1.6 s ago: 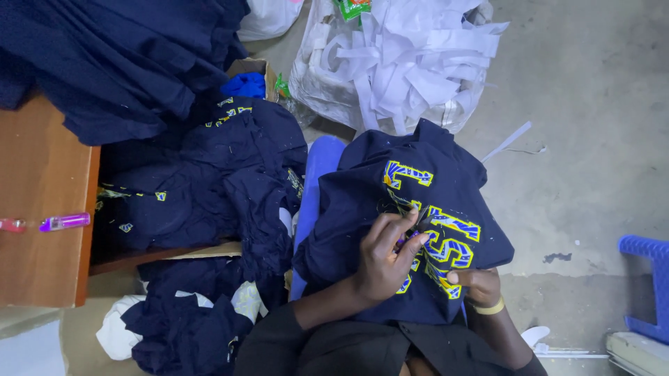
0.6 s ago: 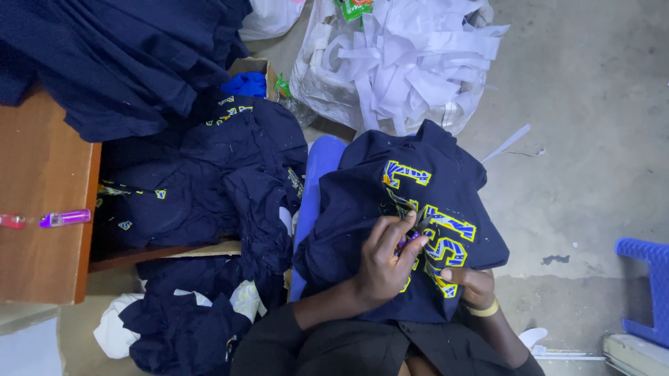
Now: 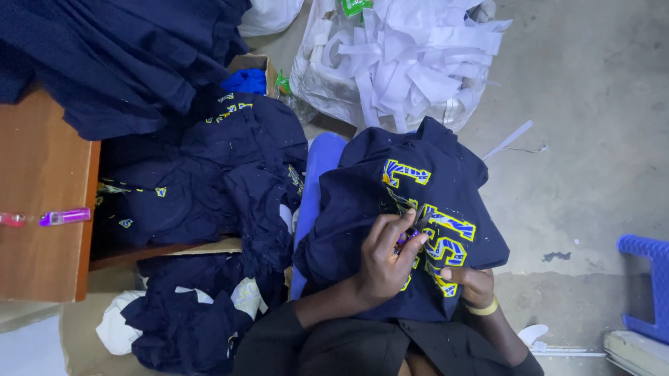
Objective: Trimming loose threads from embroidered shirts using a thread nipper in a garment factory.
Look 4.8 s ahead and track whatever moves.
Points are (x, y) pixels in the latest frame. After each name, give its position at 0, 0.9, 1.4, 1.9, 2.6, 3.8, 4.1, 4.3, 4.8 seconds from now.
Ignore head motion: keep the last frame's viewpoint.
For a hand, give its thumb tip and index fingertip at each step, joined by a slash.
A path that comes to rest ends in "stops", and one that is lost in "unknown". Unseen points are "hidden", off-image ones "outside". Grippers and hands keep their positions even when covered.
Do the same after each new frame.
purple thread nipper: (411, 230) (414, 226) (417, 227) (411, 217) (417, 216) (408, 225) (395, 234) (419, 271) (428, 281)
left hand: (425, 234)/(414, 213) (421, 229)/(421, 213) (424, 233)/(423, 214) (417, 220)/(418, 208) (413, 221)/(424, 208) (413, 230)/(418, 212) (406, 240)/(406, 221) (428, 279)/(438, 262) (435, 290)/(446, 271)
right hand: (439, 270)/(442, 239) (441, 270)/(445, 232) (446, 261)/(450, 228) (460, 229)/(459, 207) (463, 236)/(454, 206) (462, 224)/(461, 200) (419, 262)/(417, 236) (462, 232)/(449, 226) (454, 267)/(439, 254)

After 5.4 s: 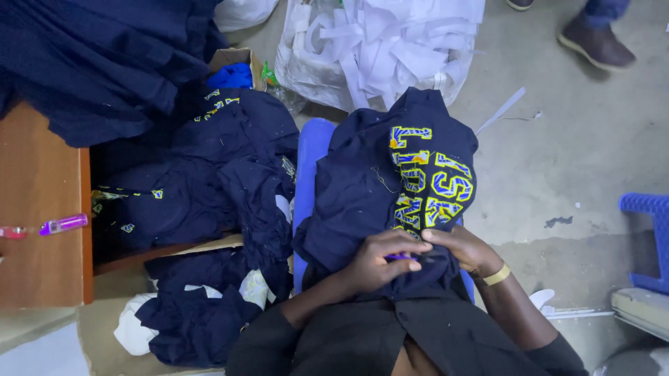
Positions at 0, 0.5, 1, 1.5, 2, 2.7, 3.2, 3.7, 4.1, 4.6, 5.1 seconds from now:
purple thread nipper: (410, 257) (388, 244) (388, 233) (394, 232) (393, 226) stops
left hand: (423, 266)/(431, 246) (394, 250)/(394, 231) (393, 237)/(390, 220) (397, 234)/(402, 224) (398, 230)/(393, 213) (399, 233)/(394, 219) (396, 232)/(395, 219) (395, 231)/(397, 216) stops
right hand: (415, 224)/(410, 218) (477, 182)/(438, 187) (479, 194)/(440, 187) (477, 193)/(436, 186) (483, 198)/(444, 189) (488, 196)/(449, 185) (482, 195)/(445, 188) (478, 195)/(443, 190) (482, 194)/(445, 187) stops

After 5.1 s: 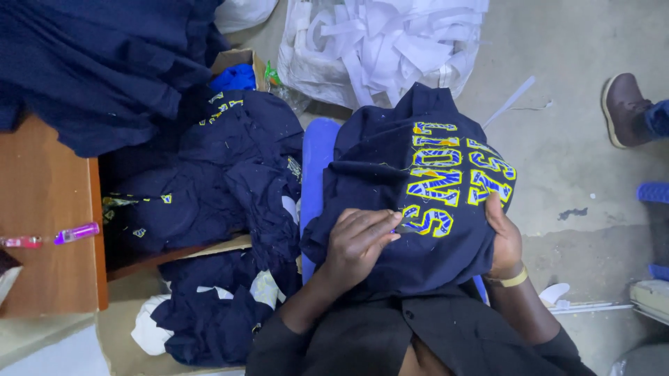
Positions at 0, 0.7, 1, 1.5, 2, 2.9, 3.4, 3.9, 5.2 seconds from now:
purple thread nipper: (400, 227) (401, 226) (402, 226) (384, 238) (386, 233) (387, 228) (388, 226) (383, 225) (394, 215)
left hand: (399, 233)/(401, 216) (397, 230)/(404, 220) (398, 226)/(408, 219) (395, 239)/(390, 220) (397, 233)/(391, 214) (393, 232)/(392, 213) (387, 230)/(388, 215) (388, 231)/(386, 211) (391, 220)/(394, 206)
right hand: (496, 194)/(457, 183) (498, 191)/(458, 185) (499, 193)/(460, 185) (485, 194)/(447, 185) (477, 198)/(441, 188) (475, 199)/(440, 188) (475, 202)/(439, 190) (480, 206)/(445, 192) (473, 211)/(442, 192)

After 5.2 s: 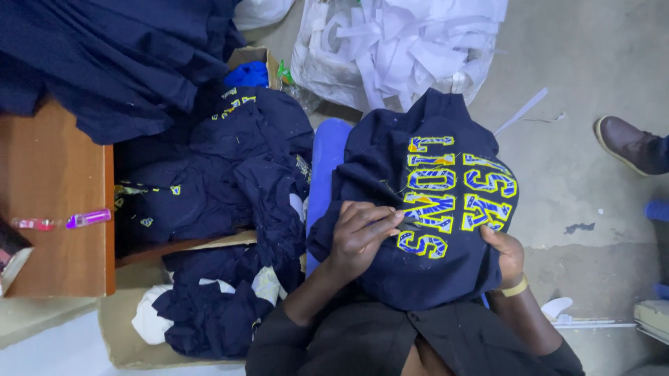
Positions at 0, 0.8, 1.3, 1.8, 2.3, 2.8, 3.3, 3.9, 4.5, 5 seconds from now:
purple thread nipper: (401, 223) (412, 230) (412, 233) (421, 230) (420, 236) (403, 220) (403, 235) (415, 225) (428, 238) (386, 207)
left hand: (399, 228)/(402, 215) (407, 234)/(412, 220) (409, 236)/(416, 222) (412, 230)/(423, 223) (410, 235)/(422, 232) (395, 227)/(404, 213) (397, 240)/(402, 229) (412, 230)/(420, 216) (425, 246)/(432, 230) (392, 217)/(396, 202)
right hand: (482, 223)/(450, 203) (475, 220)/(460, 206) (464, 222)/(458, 212) (453, 226)/(449, 219) (453, 231)/(446, 222) (460, 235)/(451, 219) (465, 233)/(447, 215) (446, 249)/(447, 229) (480, 207)/(459, 192) (467, 235)/(447, 191)

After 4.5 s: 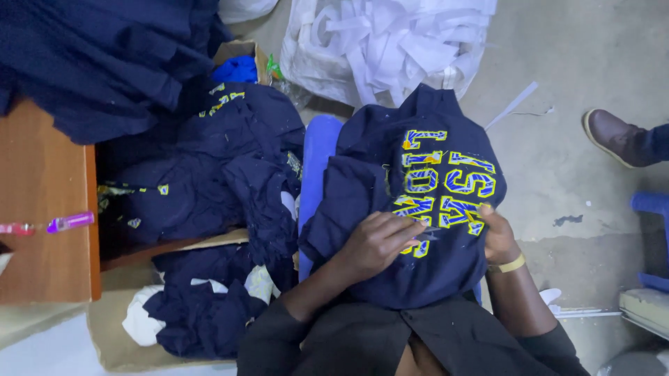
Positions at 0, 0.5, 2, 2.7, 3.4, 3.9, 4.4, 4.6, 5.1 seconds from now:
purple thread nipper: (422, 234) (380, 204) (389, 197) (390, 198) (386, 196) (389, 200) (397, 200) (392, 200) (405, 206)
left hand: (420, 242)/(427, 226) (387, 214)/(390, 198) (392, 204)/(399, 188) (392, 206)/(399, 192) (392, 202)/(398, 190) (398, 208)/(404, 194) (399, 205)/(404, 195) (400, 207)/(405, 192) (410, 210)/(418, 200)
right hand: (474, 202)/(452, 187) (461, 230)/(440, 186) (475, 233)/(458, 199) (480, 232)/(464, 198) (465, 232)/(446, 190) (468, 237)/(452, 193) (461, 232)/(445, 194) (459, 232)/(450, 197) (451, 238)/(449, 204)

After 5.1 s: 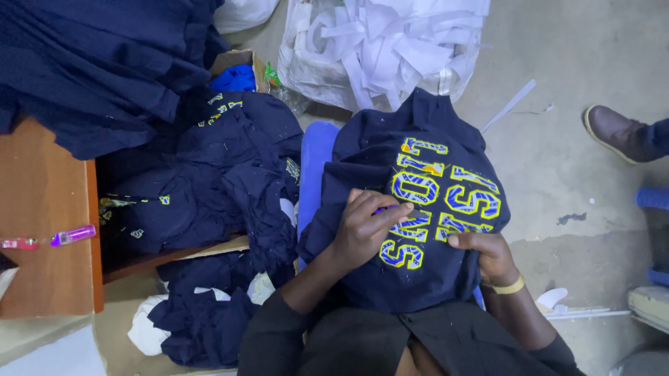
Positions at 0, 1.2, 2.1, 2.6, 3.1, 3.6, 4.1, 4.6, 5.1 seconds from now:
purple thread nipper: (399, 211) (364, 211) (356, 247) (374, 224) (386, 222) (386, 220) stops
left hand: (404, 215)/(412, 205) (369, 215)/(364, 182) (378, 241)/(392, 242) (389, 218)/(376, 182) (400, 224)/(387, 200) (398, 222)/(387, 203) (392, 220)/(379, 200) stops
right hand: (447, 242)/(444, 208) (455, 211)/(436, 197) (445, 209)/(424, 192) (447, 204)/(431, 199) (459, 234)/(446, 226) (447, 226)/(428, 210) (445, 226)/(424, 201) (451, 221)/(428, 199) (450, 227)/(430, 206)

